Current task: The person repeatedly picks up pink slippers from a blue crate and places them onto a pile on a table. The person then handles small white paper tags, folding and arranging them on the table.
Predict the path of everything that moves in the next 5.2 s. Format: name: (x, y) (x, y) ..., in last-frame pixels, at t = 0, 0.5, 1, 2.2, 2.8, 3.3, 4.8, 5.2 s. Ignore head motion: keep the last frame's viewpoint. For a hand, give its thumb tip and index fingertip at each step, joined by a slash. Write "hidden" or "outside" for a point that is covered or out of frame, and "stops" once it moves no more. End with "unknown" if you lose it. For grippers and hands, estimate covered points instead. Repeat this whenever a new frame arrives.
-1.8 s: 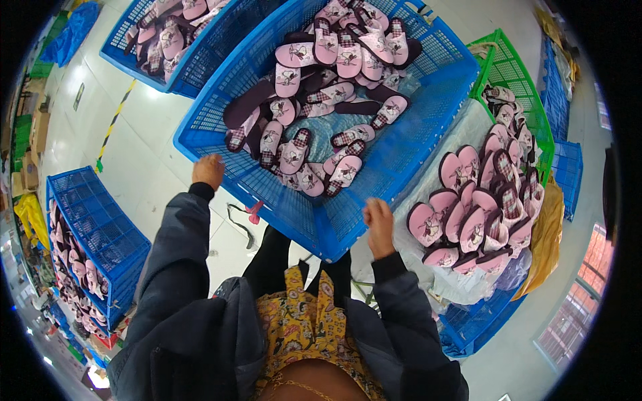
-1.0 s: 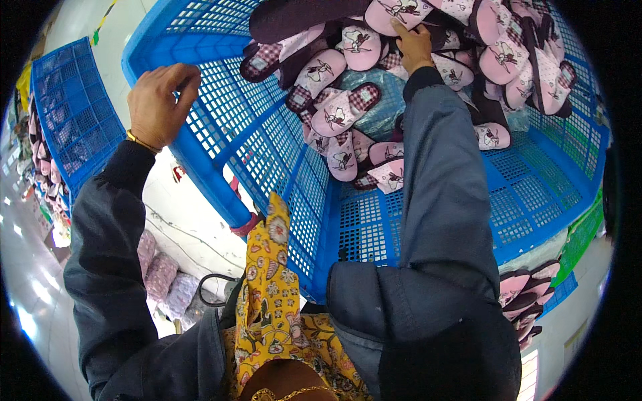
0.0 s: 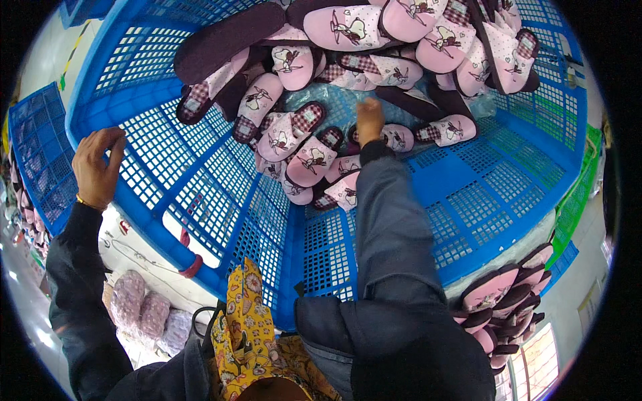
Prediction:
pink slipper with plaid insole: (315, 156) (315, 156) (315, 156) (312, 163) (278, 210) outside (497, 357) hidden
pink slipper with plaid insole: (384, 70) (380, 91) (350, 129) (303, 131) (303, 156) outside (485, 340) hidden
left hand: (118, 142)/(118, 134) (112, 138)/(114, 130) (117, 134)/(117, 126) (118, 133)/(119, 125) (128, 117)/(126, 118) (209, 211)/(205, 208) (246, 274)/(237, 269) (205, 200)/(205, 192)
right hand: (356, 103)/(366, 101) (393, 99)/(399, 94) (366, 134)/(371, 123) (311, 138)/(324, 128) (294, 187)/(307, 174) outside (491, 368)/(492, 365) (447, 390)/(452, 382)

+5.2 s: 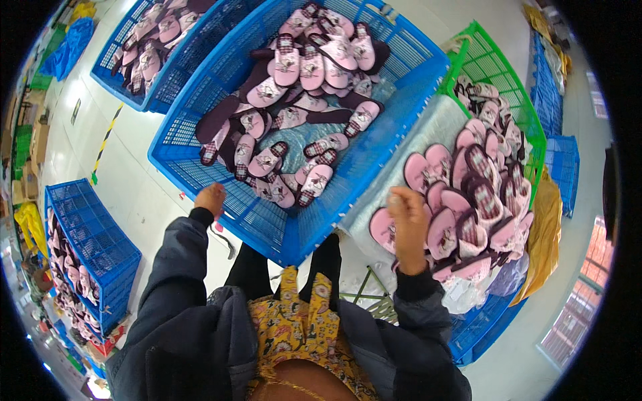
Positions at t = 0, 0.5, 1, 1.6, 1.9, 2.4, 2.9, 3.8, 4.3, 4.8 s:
pink slipper with plaid insole: (268, 159) (268, 159) (268, 159) (268, 159) (268, 159) (268, 159) (259, 167) (300, 181) (538, 268) (511, 237)
pink slipper with plaid insole: (289, 118) (289, 118) (289, 118) (286, 118) (293, 142) (256, 158) (256, 156) (338, 140) (522, 255) (497, 221)
left hand: (222, 192)/(221, 190) (180, 159)/(176, 157) (175, 157)/(173, 157) (169, 162)/(168, 159) (170, 162)/(169, 160) (172, 159)/(170, 158) (171, 160)/(170, 159) (213, 171)/(213, 168) (221, 225)/(221, 224) (290, 262)/(284, 259)
right hand: (393, 200)/(392, 193) (306, 107)/(309, 109) (292, 51)/(305, 44) (288, 121)/(283, 119) (291, 136)/(295, 137) (263, 148)/(263, 149) (262, 164)/(263, 147) (326, 181)/(332, 175) (527, 270)/(527, 272) (504, 232)/(498, 231)

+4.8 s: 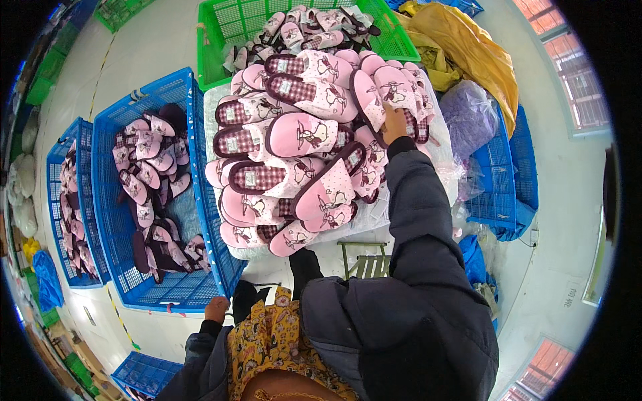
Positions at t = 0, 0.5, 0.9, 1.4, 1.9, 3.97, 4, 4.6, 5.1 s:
pink slipper with plaid insole: (401, 97) (320, 119) hidden hidden hidden hidden hidden hidden hidden
pink slipper with plaid insole: (370, 103) (286, 142) hidden hidden hidden hidden hidden hidden hidden
pink slipper with plaid insole: (167, 231) (167, 231) (167, 231) (167, 231) (169, 230) (189, 233) (190, 232) (186, 242) (183, 238)
left hand: (227, 304)/(225, 304) (208, 299)/(208, 300) (159, 288)/(157, 286) (140, 288)/(141, 290) (142, 290)/(142, 292) stops
right hand: (385, 104)/(385, 109) (315, 170)/(313, 156) (173, 253)/(175, 251) (184, 235)/(188, 233) (179, 229)/(183, 221) (193, 240)/(197, 241) (193, 238)/(197, 240) (192, 251)/(196, 252) (192, 246)/(196, 245)

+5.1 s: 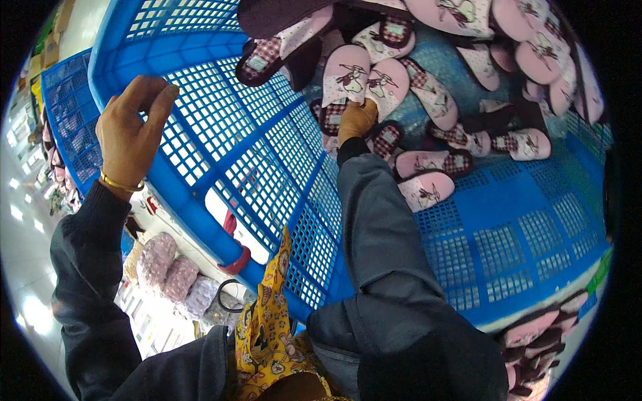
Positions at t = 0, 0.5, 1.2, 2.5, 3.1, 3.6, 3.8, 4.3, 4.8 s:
pink slipper with plaid insole: (383, 90) (517, 311) hidden hidden hidden hidden hidden hidden hidden
pink slipper with plaid insole: (343, 86) (376, 210) outside hidden hidden hidden hidden hidden hidden
pink slipper with plaid insole: hidden hidden hidden (340, 60) (340, 60) (344, 67) (360, 94) (385, 94) (385, 94)
pink slipper with plaid insole: (429, 93) (429, 93) (429, 93) (429, 93) (429, 93) (429, 93) (429, 93) (429, 93) (441, 109)
left hand: (168, 92)/(162, 89) (194, 73)/(180, 53) (261, 209)/(256, 196) (203, 109)/(201, 82) (153, 65)/(154, 56) (147, 74)/(148, 68) stops
right hand: (357, 95)/(361, 99) (411, 276)/(431, 263) outside (395, 308)/(398, 296) (364, 96)/(374, 89) (355, 85)/(364, 76) (383, 119)/(382, 112) (424, 81)/(420, 62) (420, 102)/(418, 96)

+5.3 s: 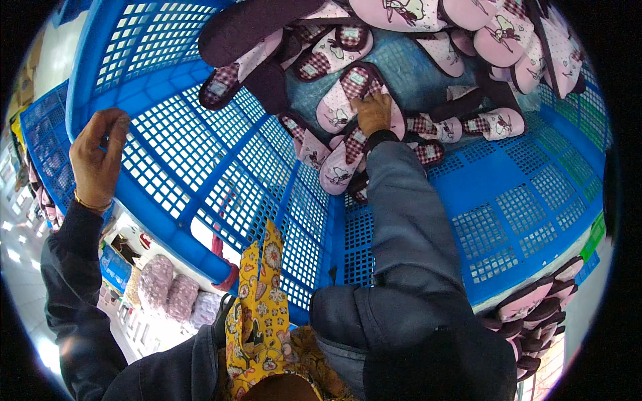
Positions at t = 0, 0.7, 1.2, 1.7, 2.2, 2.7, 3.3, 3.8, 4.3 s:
pink slipper with plaid insole: (344, 98) (462, 318) hidden (484, 378) outside hidden hidden hidden hidden
pink slipper with plaid insole: (389, 110) (407, 378) outside (504, 385) outside hidden hidden hidden hidden
pink slipper with plaid insole: (343, 162) (343, 162) (343, 162) (343, 162) (343, 162) (343, 162) (341, 150) (344, 105) (347, 103)
left hand: (123, 123)/(121, 118) (161, 107)/(156, 95) (234, 215)/(229, 209) (297, 257)/(292, 250) (239, 202)/(234, 194) (168, 132)/(161, 118) (146, 142)/(143, 133) (146, 145)/(142, 137) (141, 148)/(140, 140)
right hand: (362, 104)/(354, 100) (439, 304)/(451, 288) outside (492, 371)/(494, 365) outside/(459, 396) (359, 220)/(364, 214) (334, 161)/(342, 147) (348, 124)/(350, 115) (301, 153)/(298, 144)

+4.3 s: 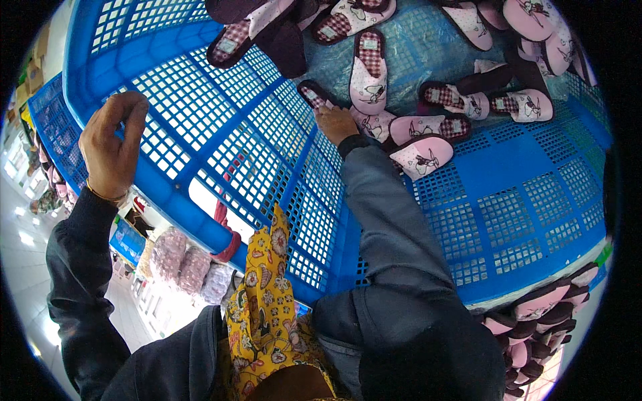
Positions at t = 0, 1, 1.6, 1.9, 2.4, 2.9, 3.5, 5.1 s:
pink slipper with plaid insole: (369, 71) (369, 71) (367, 72) (360, 75) (360, 75) (360, 75) (371, 64) (525, 356)
pink slipper with plaid insole: (321, 103) (423, 80) (443, 44) (443, 44) (443, 44) (443, 44) (443, 44) hidden
pink slipper with plaid insole: (429, 128) (429, 128) (429, 128) (429, 128) (427, 128) (369, 110) (336, 117) (511, 373)
left hand: (139, 108)/(138, 100) (142, 109)/(141, 102) (139, 111)/(138, 102) (140, 106)/(140, 97) (139, 108)/(139, 98) (140, 109)/(140, 101) (152, 93)/(150, 92) (241, 251)/(242, 251)
right hand: (319, 122)/(317, 113) (417, 77)/(423, 78) (366, 91)/(367, 78) (357, 100)/(365, 87) (422, 126)/(437, 111) (361, 103)/(371, 77) (360, 101)/(359, 89) (521, 363)/(523, 355)

